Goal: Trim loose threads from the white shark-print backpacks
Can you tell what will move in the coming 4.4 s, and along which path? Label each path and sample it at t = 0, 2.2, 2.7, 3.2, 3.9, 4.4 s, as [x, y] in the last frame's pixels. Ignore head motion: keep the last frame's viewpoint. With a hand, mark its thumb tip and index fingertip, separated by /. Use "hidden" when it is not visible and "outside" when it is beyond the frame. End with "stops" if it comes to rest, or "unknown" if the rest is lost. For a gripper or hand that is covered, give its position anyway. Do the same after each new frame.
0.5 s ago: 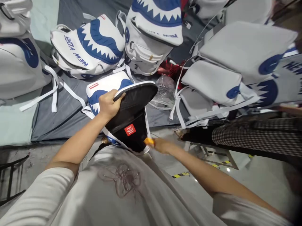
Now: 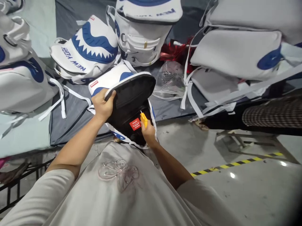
orange air blow gun: [144, 120] hidden hidden [164, 83] [122, 105] [115, 90]
white shark-print backpack: [124, 102] outside outside stops
white shark-print backpack: [86, 50] [86, 50] [86, 50] [84, 47] [92, 96] [89, 100]
right hand: [141, 124]/[144, 123] outside unknown

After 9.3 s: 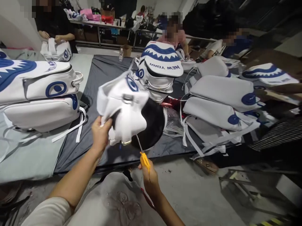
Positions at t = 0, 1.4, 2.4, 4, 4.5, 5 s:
orange air blow gun: [145, 161] hidden [135, 154] hidden [187, 157] hidden
white shark-print backpack: [128, 110] [136, 136] [137, 132] hidden [143, 137] outside
left hand: [113, 120]/[112, 115] [139, 131]/[135, 133] [137, 124]/[133, 128] unknown

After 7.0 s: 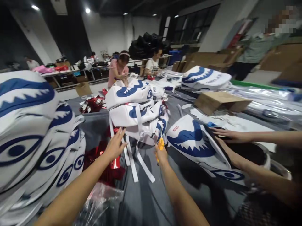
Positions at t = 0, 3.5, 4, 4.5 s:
stack of white shark-print backpacks: [137, 113] hidden [114, 144] [114, 144]
left hand: [126, 140]/[125, 129] outside unknown

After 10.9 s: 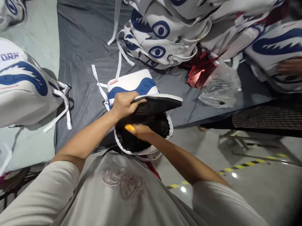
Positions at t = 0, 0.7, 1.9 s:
orange air blow gun: hidden [148, 134] [169, 136]
white shark-print backpack: [139, 110] [137, 111] [145, 106]
left hand: [147, 100]/[138, 103] [145, 94]/[137, 102] [149, 92]/[137, 100]

